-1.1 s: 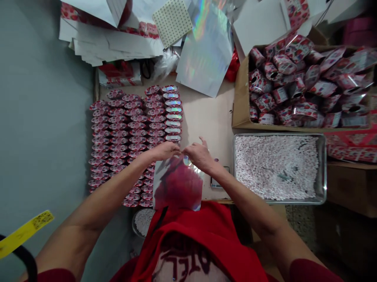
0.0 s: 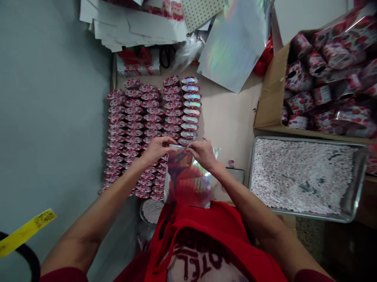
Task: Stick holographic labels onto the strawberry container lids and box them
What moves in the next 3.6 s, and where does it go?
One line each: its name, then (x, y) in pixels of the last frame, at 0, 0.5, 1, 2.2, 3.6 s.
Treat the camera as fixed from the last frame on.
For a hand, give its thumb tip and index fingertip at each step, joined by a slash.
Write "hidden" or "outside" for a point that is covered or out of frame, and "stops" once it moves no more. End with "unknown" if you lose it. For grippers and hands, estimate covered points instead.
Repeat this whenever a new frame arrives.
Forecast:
holographic label sheet: (188, 177) (189, 177) (203, 172) (230, 159) (226, 169)
holographic label strip: hidden hidden hidden (212, 135) (191, 126)
left hand: (177, 150)/(177, 145) (175, 148)/(170, 147) (211, 142)/(204, 143) (214, 127)/(209, 130) (186, 122)/(186, 126)
right hand: (187, 149)/(187, 151) (181, 149)/(179, 149) (212, 142)/(215, 144) (215, 142)/(211, 135) (194, 124)/(198, 128)

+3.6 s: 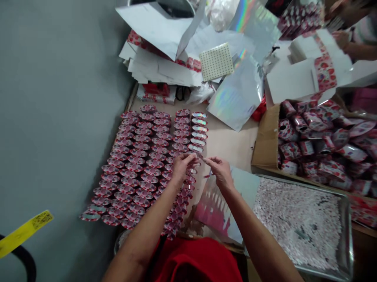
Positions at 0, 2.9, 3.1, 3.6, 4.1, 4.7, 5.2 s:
holographic label strip: (200, 157) (182, 112) stops
left hand: (196, 154)/(193, 156) (175, 119)/(174, 121) (176, 118)/(175, 120) (176, 119)/(175, 120) (180, 117)/(176, 116) (218, 162)/(220, 163) (215, 164)/(213, 164)
right hand: (204, 157)/(205, 161) (187, 118)/(191, 117) (189, 118)/(191, 115) (188, 118)/(191, 114) (196, 126)/(197, 123) (233, 167)/(228, 166) (219, 176)/(217, 164)

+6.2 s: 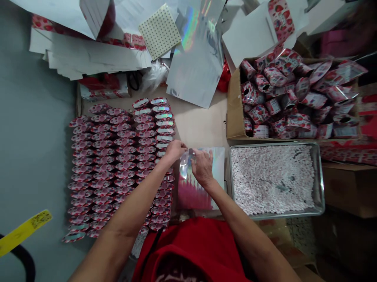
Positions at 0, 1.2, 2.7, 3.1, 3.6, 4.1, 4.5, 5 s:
holographic label sheet: (201, 179) (203, 178) (193, 175) stops
holographic label strip: (191, 152) (193, 151) (154, 130) (143, 119) stops
holographic label strip: hidden hidden hidden hidden hidden (151, 126) (144, 132) (143, 128)
left hand: (186, 150)/(187, 150) (188, 150)/(189, 149) (147, 131)/(148, 133) (135, 119)/(135, 121) (136, 120)/(136, 122) (133, 120)/(136, 125) (137, 131)/(140, 134) (137, 128)/(137, 130)

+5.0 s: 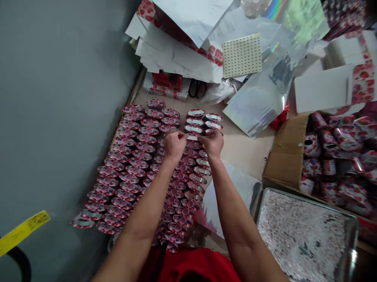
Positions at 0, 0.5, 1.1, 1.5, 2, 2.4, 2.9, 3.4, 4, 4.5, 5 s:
holographic label sheet: (225, 202) (225, 202) (225, 202) (229, 203) (232, 204) (233, 204) (229, 202) stops
holographic label strip: hidden hidden hidden hidden hidden (231, 184) (245, 194) (230, 193) (194, 150) (192, 145) (192, 145)
left hand: (187, 135)/(185, 137) (187, 135)/(185, 136) (192, 136)/(189, 132) (231, 170)/(235, 165) (226, 167)/(225, 167) (228, 167)/(227, 167) (237, 176)/(233, 182) (226, 188)/(219, 186) (189, 149)/(186, 150) (186, 143)/(184, 144) (185, 141)/(178, 139)
right hand: (200, 137)/(206, 135) (201, 136)/(203, 132) (215, 144)/(216, 142) (244, 178)/(242, 171) (232, 176)/(231, 167) (232, 189)/(230, 183) (263, 205)/(258, 205) (239, 198)/(237, 199) (202, 150)/(202, 152) (200, 144)/(199, 146) (199, 145)/(208, 143)

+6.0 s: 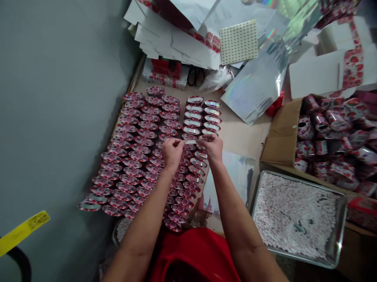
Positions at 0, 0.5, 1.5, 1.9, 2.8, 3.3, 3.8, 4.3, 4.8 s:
holographic label strip: hidden hidden hidden hidden (238, 169) (242, 182) (209, 166) (186, 145) (187, 146)
left hand: (184, 141)/(183, 143) (185, 135)/(184, 137) (233, 159)/(236, 153) (230, 156)/(231, 154) (232, 157)/(233, 157) (233, 164)/(232, 173) (202, 162)/(201, 162) (180, 142)/(180, 143) (181, 143)/(181, 144)
right hand: (198, 138)/(203, 137) (199, 138)/(202, 137) (237, 177)/(237, 177) (245, 167)/(243, 159) (243, 177)/(240, 175) (255, 188)/(249, 188) (217, 167)/(214, 168) (194, 145)/(194, 147) (195, 146)/(194, 148)

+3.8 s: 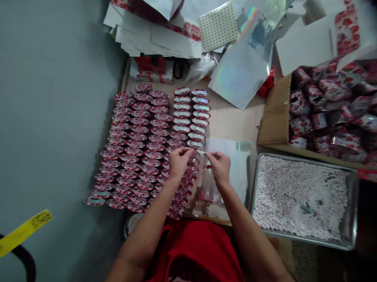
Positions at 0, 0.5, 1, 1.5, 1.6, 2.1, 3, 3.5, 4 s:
holographic label strip: (201, 153) (179, 137) stops
holographic label strip: hidden hidden hidden hidden (184, 147) (176, 150) (176, 143) stops
left hand: (193, 149)/(192, 150) (170, 133)/(171, 135) (172, 135)/(173, 135) (171, 135)/(167, 134) (170, 139)/(170, 142) (172, 149)/(172, 152) (171, 142)/(166, 142) (216, 138)/(216, 137) (232, 142)/(232, 143)
right hand: (206, 151)/(205, 154) (185, 135)/(186, 137) (186, 136)/(186, 138) (183, 133)/(192, 137) (182, 132)/(191, 137) (176, 141)/(185, 142) (183, 142)/(190, 138) (202, 152)/(203, 150) (245, 156)/(244, 148)

